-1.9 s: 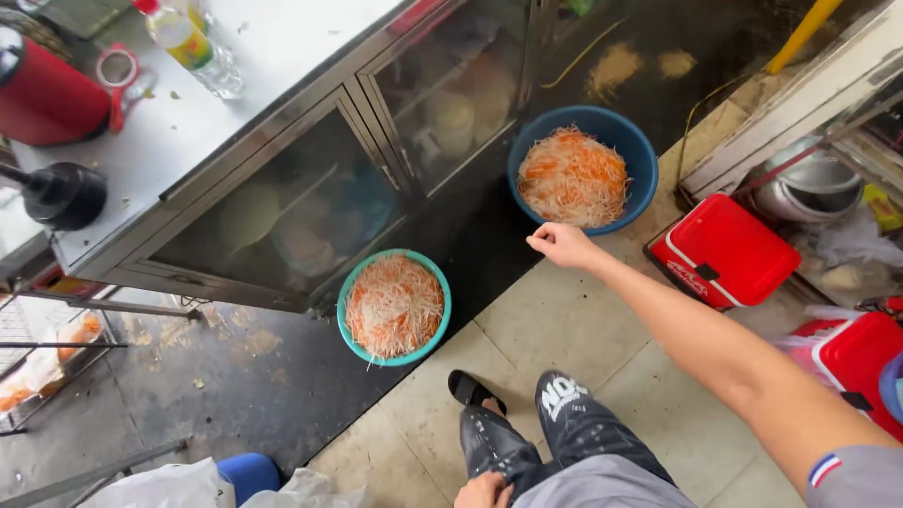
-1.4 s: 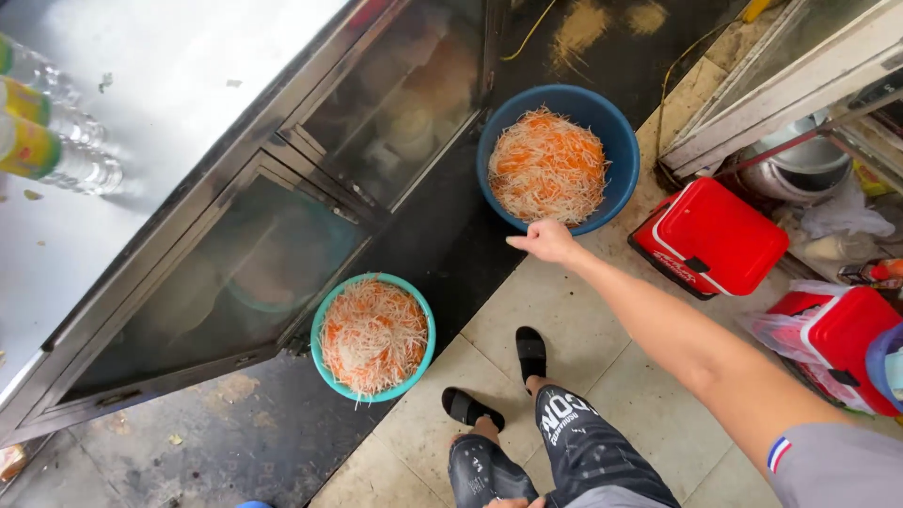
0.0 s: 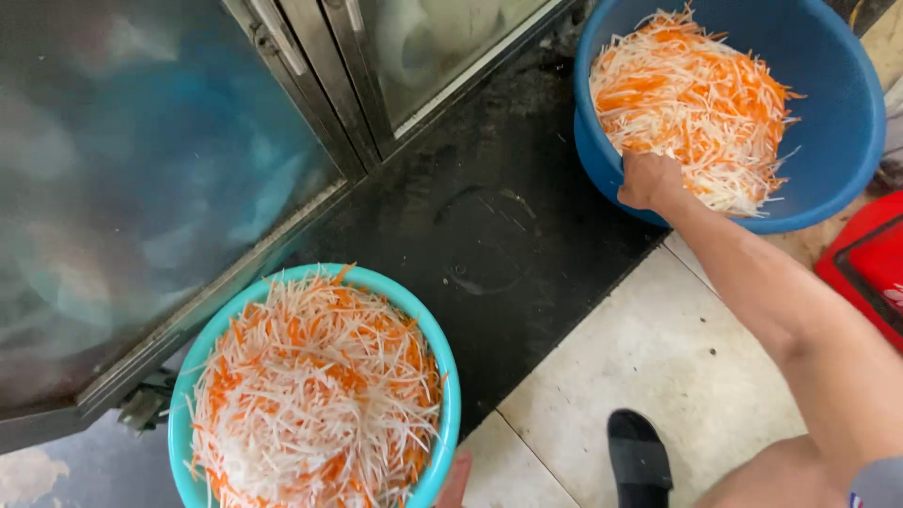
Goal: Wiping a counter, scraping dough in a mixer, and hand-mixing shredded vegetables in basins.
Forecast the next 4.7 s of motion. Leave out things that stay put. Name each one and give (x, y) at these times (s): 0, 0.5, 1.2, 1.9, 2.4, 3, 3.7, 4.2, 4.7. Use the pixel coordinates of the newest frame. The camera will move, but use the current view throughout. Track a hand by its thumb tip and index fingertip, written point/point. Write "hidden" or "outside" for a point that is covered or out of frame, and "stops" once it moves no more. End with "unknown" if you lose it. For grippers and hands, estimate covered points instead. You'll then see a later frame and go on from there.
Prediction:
large dark blue plastic basin: (728, 106) (617, 202) (563, 237) stops
turquoise plastic basin: (315, 402) (315, 402) (334, 409) (392, 350) stops
handful of shredded carrot and radish: hidden hidden hidden hidden (356, 344) (359, 339) (335, 319) (331, 293) (299, 306)
left hand: (477, 501)/(467, 457) outside outside/(220, 478) (304, 490)/(279, 479) (412, 406)/(291, 352) (399, 388)/(312, 332) (367, 383)/(277, 308) (359, 361)/(263, 281) (335, 357)/(245, 265)
right hand: (624, 185)/(631, 169) (514, 278)/(524, 253) (418, 318)/(402, 286) (383, 330)/(376, 248) (409, 368)/(346, 285) (401, 362)/(344, 311) (377, 350)/(314, 289) (361, 330)/(291, 290) unknown

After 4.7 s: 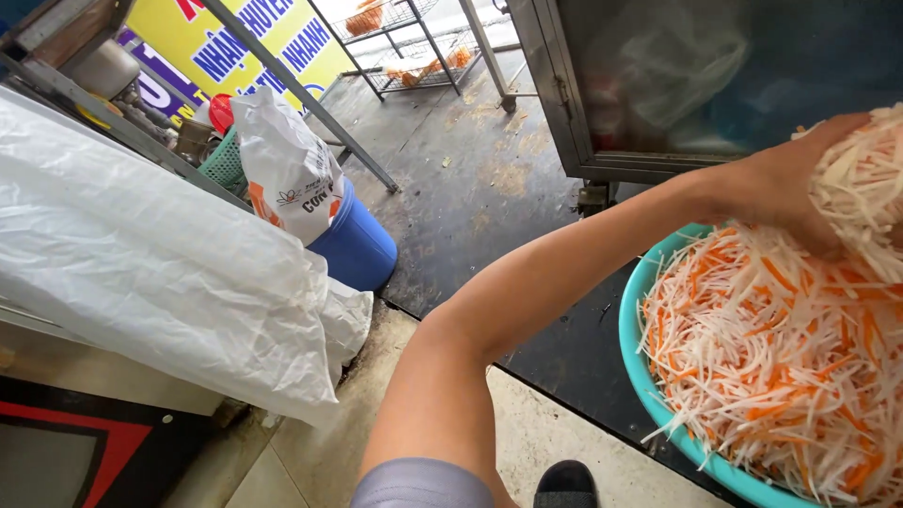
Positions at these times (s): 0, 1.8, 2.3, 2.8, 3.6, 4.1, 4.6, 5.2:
left hand: (835, 253)/(879, 120) outside outside (753, 270)/(711, 211) (777, 315)/(775, 241) (797, 318)/(812, 258) (776, 344)/(774, 259) (776, 351)/(799, 259)

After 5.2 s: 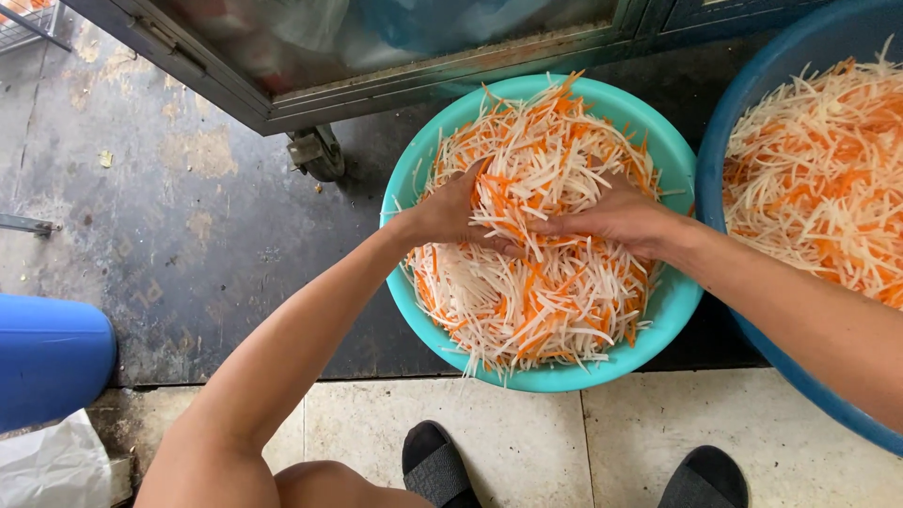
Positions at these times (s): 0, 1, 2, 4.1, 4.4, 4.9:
handful of shredded carrot and radish: (539, 183) (543, 146) (621, 130) hidden hidden hidden
left hand: (506, 253)/(491, 152) (516, 231)/(509, 121) (581, 191)/(605, 116) (691, 167)/(663, 170) (508, 260)/(495, 244) (503, 284)/(485, 257)
right hand: (541, 228)/(535, 180) (552, 220)/(546, 124) (637, 165)/(615, 120) (799, 231)/(780, 203) (548, 243)/(537, 229) (521, 261)/(506, 256)

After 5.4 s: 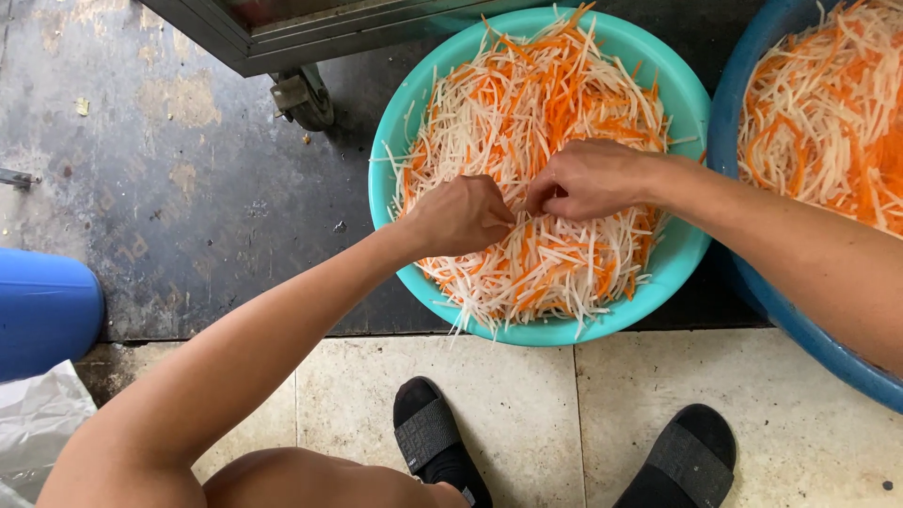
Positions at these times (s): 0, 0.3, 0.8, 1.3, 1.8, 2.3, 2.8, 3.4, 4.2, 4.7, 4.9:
handful of shredded carrot and radish: hidden hidden hidden hidden hidden hidden (545, 243) (551, 183) (612, 97) (690, 59) outside
left hand: (507, 233)/(511, 221) (508, 235)/(513, 233) (508, 228)/(512, 215) (517, 152)/(519, 144) (434, 113)/(448, 104) (405, 175)/(378, 115) (518, 303)/(487, 178) (530, 240)/(526, 138) (564, 187)/(574, 61) (634, 156)/outside (811, 126)/outside
right hand: (552, 209)/(533, 213) (536, 216)/(528, 211) (534, 190)/(534, 183) (531, 138)/(525, 135) (534, 138)/(519, 134) (606, 234)/(631, 138) (560, 279)/(609, 166) (570, 207)/(576, 141) (617, 138)/(591, 59) (700, 78)/(663, 18) outside

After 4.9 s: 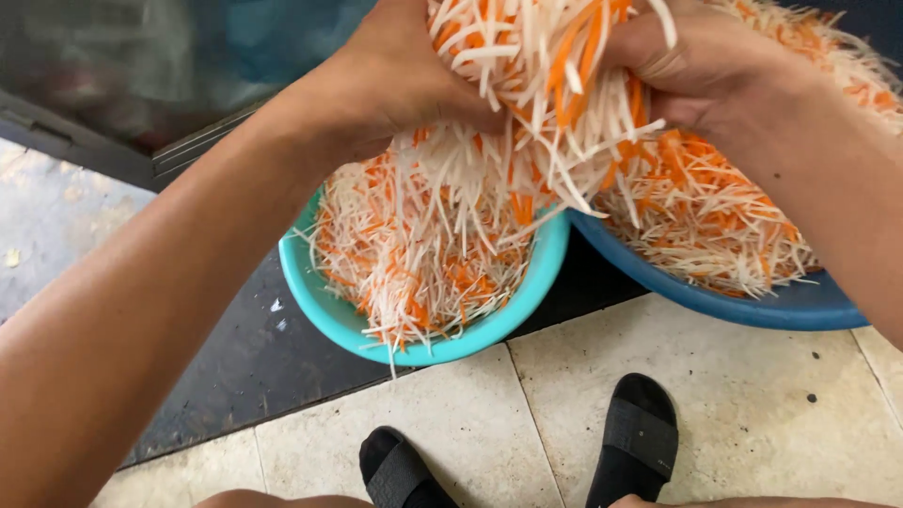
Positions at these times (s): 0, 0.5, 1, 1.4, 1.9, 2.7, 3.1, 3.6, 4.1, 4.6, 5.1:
handful of shredded carrot and radish: (543, 71) (811, 108) hidden hidden hidden hidden hidden hidden hidden hidden hidden
handful of shredded carrot and radish: hidden hidden hidden hidden hidden hidden hidden hidden (423, 204) (412, 187) (401, 161)
left hand: (505, 132)/(510, 28) (731, 124)/(743, 57) (693, 209)/(726, 180) (735, 225)/(757, 185) (577, 140)/(576, 137) (390, 174)/(391, 159) (390, 245)/(356, 187) (423, 284)/(367, 203) (390, 240)/(326, 181) (399, 217)/(389, 188) (397, 214)/(383, 154)
right hand: (553, 58)/(526, 41) (876, 113)/(865, 52) (820, 208)/(773, 165) (825, 87)/(813, 43) (751, 115)/(721, 82) (405, 184)/(410, 147) (442, 194)/(436, 146) (424, 193)/(462, 154) (455, 197)/(505, 144) (404, 204)/(401, 191) (413, 188)/(404, 170)

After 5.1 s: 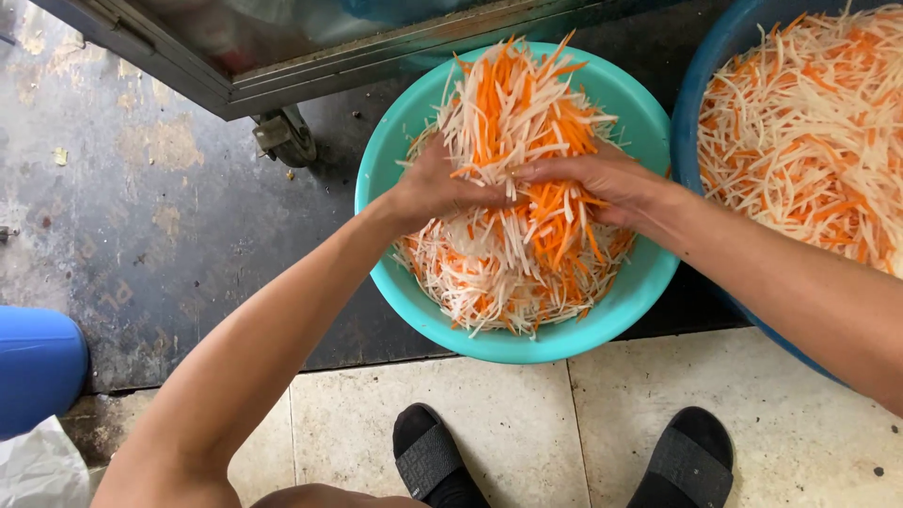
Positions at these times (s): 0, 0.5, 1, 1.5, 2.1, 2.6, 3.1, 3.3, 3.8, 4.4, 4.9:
handful of shredded carrot and radish: (519, 141) (532, 122) (639, 102) outside hidden hidden hidden hidden hidden hidden hidden
left hand: (506, 201)/(497, 129) (514, 187)/(516, 97) (626, 155)/(642, 57) outside (865, 147)/outside outside outside outside (784, 255)/(807, 198) (465, 142)/(450, 133) (480, 161)/(452, 119)
right hand: (528, 175)/(513, 150) (545, 134)/(522, 117) (658, 86)/(617, 79) outside outside outside outside outside (834, 166)/(855, 103) (629, 156)/(626, 113) (496, 176)/(515, 102)

